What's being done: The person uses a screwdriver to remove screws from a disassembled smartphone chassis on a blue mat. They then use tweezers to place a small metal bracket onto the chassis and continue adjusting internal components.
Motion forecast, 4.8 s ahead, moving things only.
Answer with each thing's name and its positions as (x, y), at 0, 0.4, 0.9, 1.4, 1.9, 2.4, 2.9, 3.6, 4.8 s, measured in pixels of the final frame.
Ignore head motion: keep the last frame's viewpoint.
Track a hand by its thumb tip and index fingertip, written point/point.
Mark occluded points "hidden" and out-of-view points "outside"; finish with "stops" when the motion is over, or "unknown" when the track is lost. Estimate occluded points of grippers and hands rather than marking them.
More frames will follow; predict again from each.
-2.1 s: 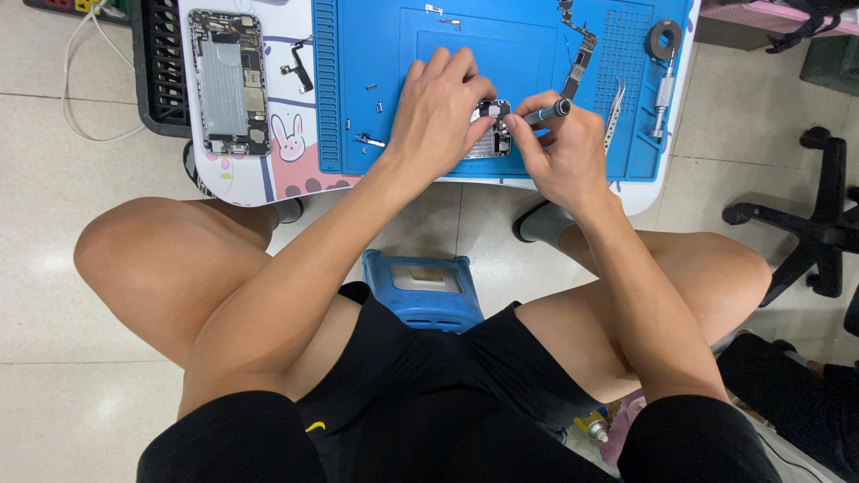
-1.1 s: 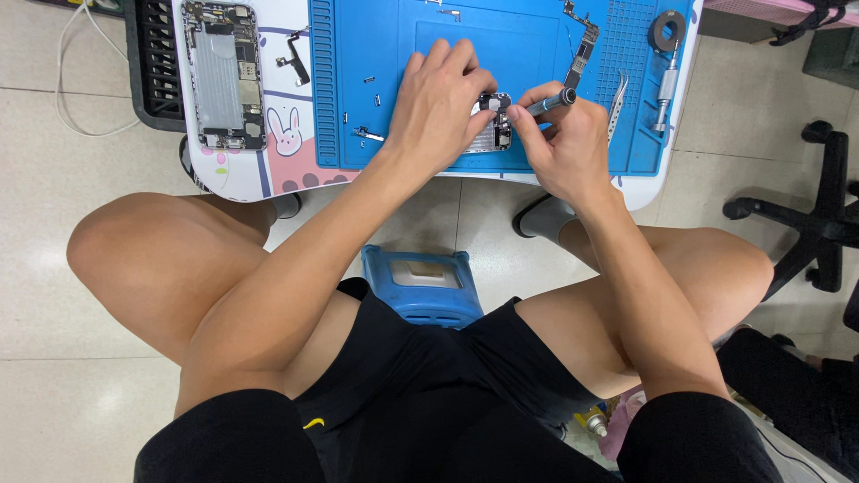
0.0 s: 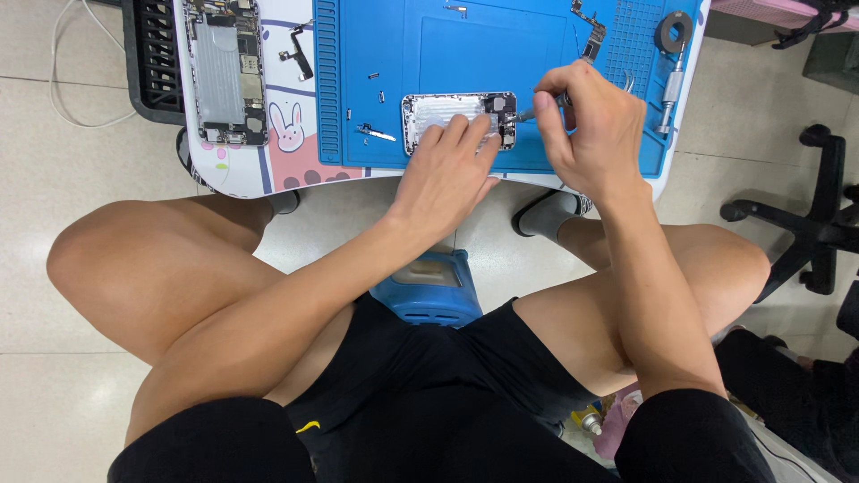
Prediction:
blue precision screwdriver: (548, 107) (553, 111) (551, 115) (546, 117) (543, 121) (547, 116) (588, 101) (575, 113) (589, 106)
left hand: (493, 180)/(490, 137) (493, 184)/(493, 131) (491, 185)/(490, 131) (492, 185)/(488, 134) (490, 186)/(491, 135) (489, 188)/(492, 134) (491, 190)/(492, 128) (489, 181)/(493, 128) (528, 132)/(526, 123)
right hand: (548, 91)/(542, 98) (539, 96)/(539, 102) (538, 113)/(537, 108) (526, 103)/(527, 103) (532, 106)/(522, 102) (539, 102)/(528, 94) (571, 97)/(579, 102) (552, 105)/(568, 107) (597, 90)/(573, 103)

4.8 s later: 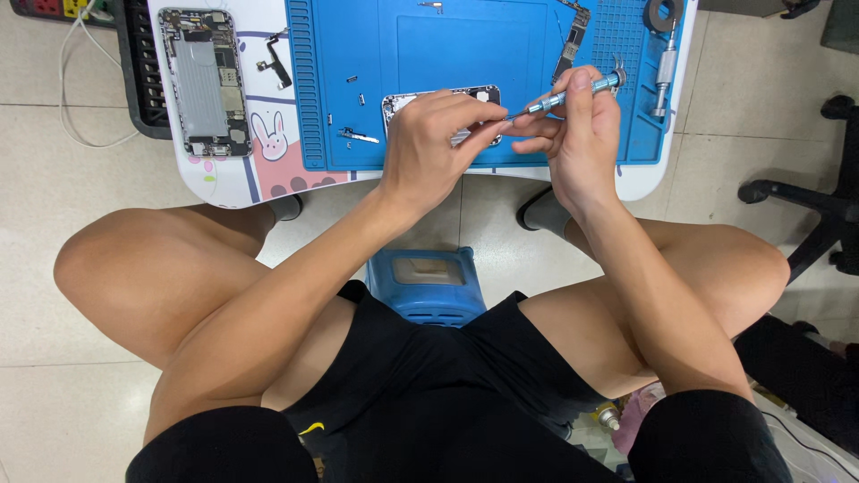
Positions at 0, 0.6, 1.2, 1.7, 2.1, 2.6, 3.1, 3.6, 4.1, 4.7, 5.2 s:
blue precision screwdriver: (572, 94) (580, 97) (595, 85) (563, 96) (547, 99) (527, 106) stops
left hand: (509, 124)/(506, 116) (508, 121)/(508, 119) (498, 152)/(489, 129) (495, 198)/(488, 130) (497, 193)/(486, 124) (488, 186)/(485, 123) (485, 191)/(485, 124) (469, 159)/(486, 123) (475, 146)/(486, 123) stops
right hand: (578, 77)/(557, 92) (580, 81)/(561, 94) (608, 66)/(581, 80) (545, 87)/(540, 92) (521, 92)/(522, 100) (501, 104)/(511, 103) (496, 105)/(508, 105) (496, 106)/(505, 107) (495, 105)/(506, 103) stops

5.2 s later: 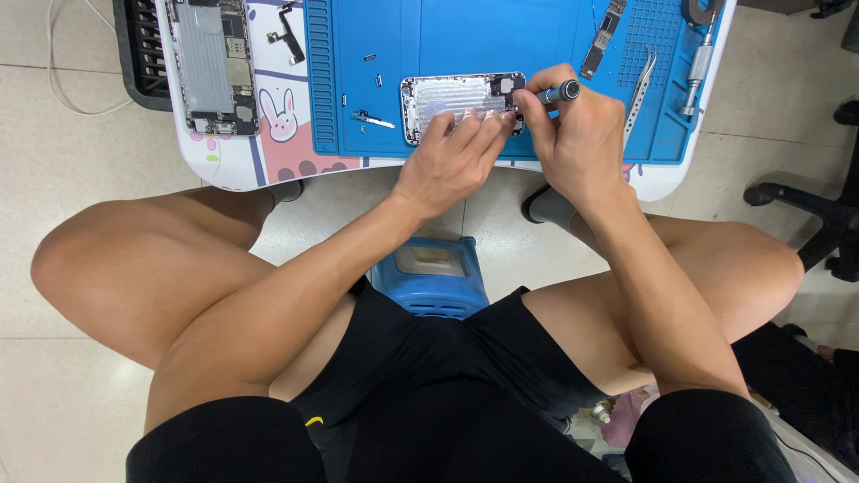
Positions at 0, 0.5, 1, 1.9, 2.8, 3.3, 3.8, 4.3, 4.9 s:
right hand: (521, 91)/(534, 91) (522, 91)/(533, 93) (516, 95)/(524, 97) (553, 85)/(546, 78) (537, 80)/(536, 76) (530, 66)/(544, 88) (534, 87)/(524, 68) stops

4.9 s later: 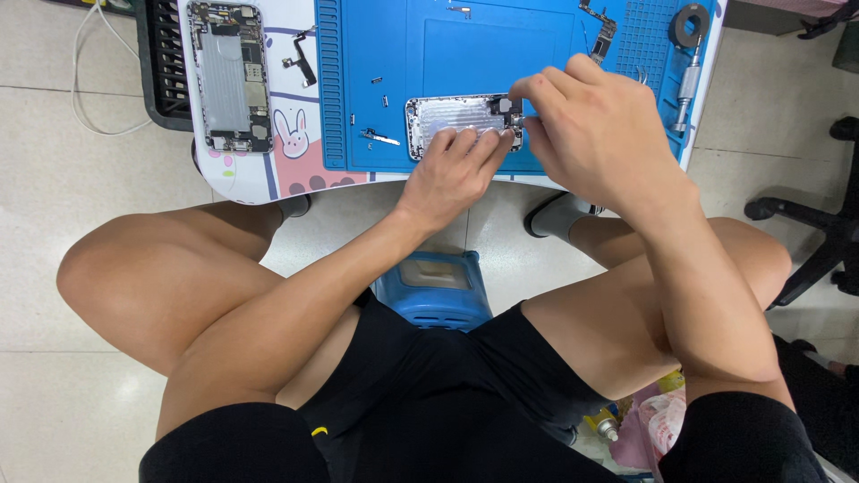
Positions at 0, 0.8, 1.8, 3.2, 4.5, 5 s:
left hand: (489, 146)/(509, 130) (487, 143)/(507, 128) (493, 150)/(505, 143) (493, 148)/(500, 147) (492, 147)/(498, 138) (471, 144)/(512, 131)
right hand: (530, 109)/(525, 95) (521, 117)/(524, 112) (527, 114)/(521, 82) (532, 107)/(528, 99) (527, 107)/(533, 105) (661, 71)/(641, 66)

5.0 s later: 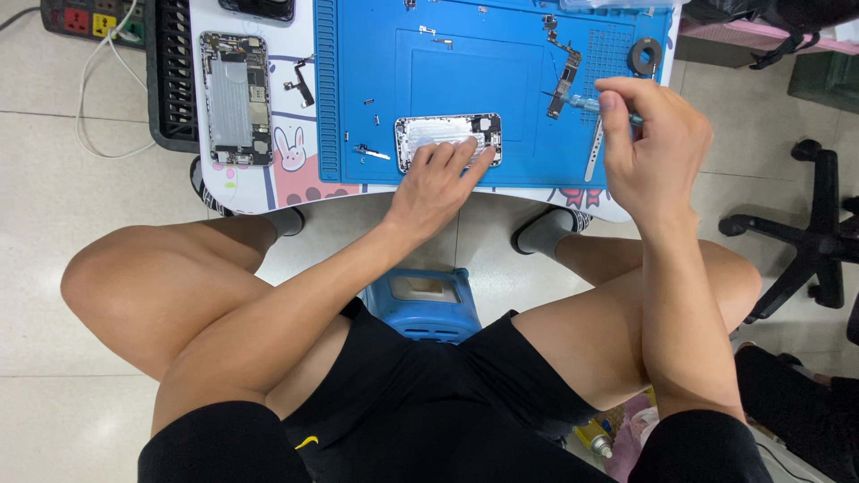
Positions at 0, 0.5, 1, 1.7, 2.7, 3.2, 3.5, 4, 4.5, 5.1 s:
blue precision screwdriver: (601, 107) (629, 124) (575, 130) (563, 114) (583, 105) (595, 113) stops
left hand: (454, 161)/(491, 148) (458, 161)/(487, 149) (466, 161)/(489, 149) (463, 155)/(482, 142) (518, 114)/(524, 104) (514, 115)/(525, 108) (513, 113)/(525, 109) (517, 118)/(533, 117) (516, 118)/(531, 118) (520, 126)/(528, 111)
right hand: (611, 91)/(596, 88) (609, 116)/(616, 109) (554, 127)/(557, 128) (542, 108)/(540, 105) (568, 97)/(560, 101) (569, 108)/(566, 108) stops

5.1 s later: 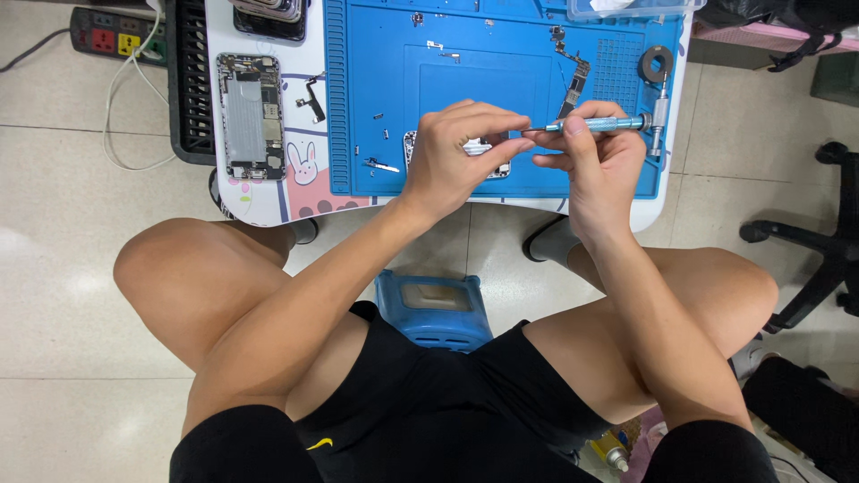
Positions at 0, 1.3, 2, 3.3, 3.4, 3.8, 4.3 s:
blue precision screwdriver: (597, 125) (547, 115) (545, 118) (539, 112) (538, 108) stops
left hand: (525, 137)/(532, 123) (502, 183)/(485, 137) (502, 182)/(484, 137) (502, 184)/(486, 137) (502, 182)/(486, 137) (502, 181)/(493, 134) (501, 183)/(497, 133)
right hand: (571, 119)/(567, 120) (523, 116)/(528, 116) (521, 117)/(527, 117) (511, 105)/(532, 95) (535, 94)/(532, 100) (529, 89)/(526, 95) (522, 96)/(527, 91)

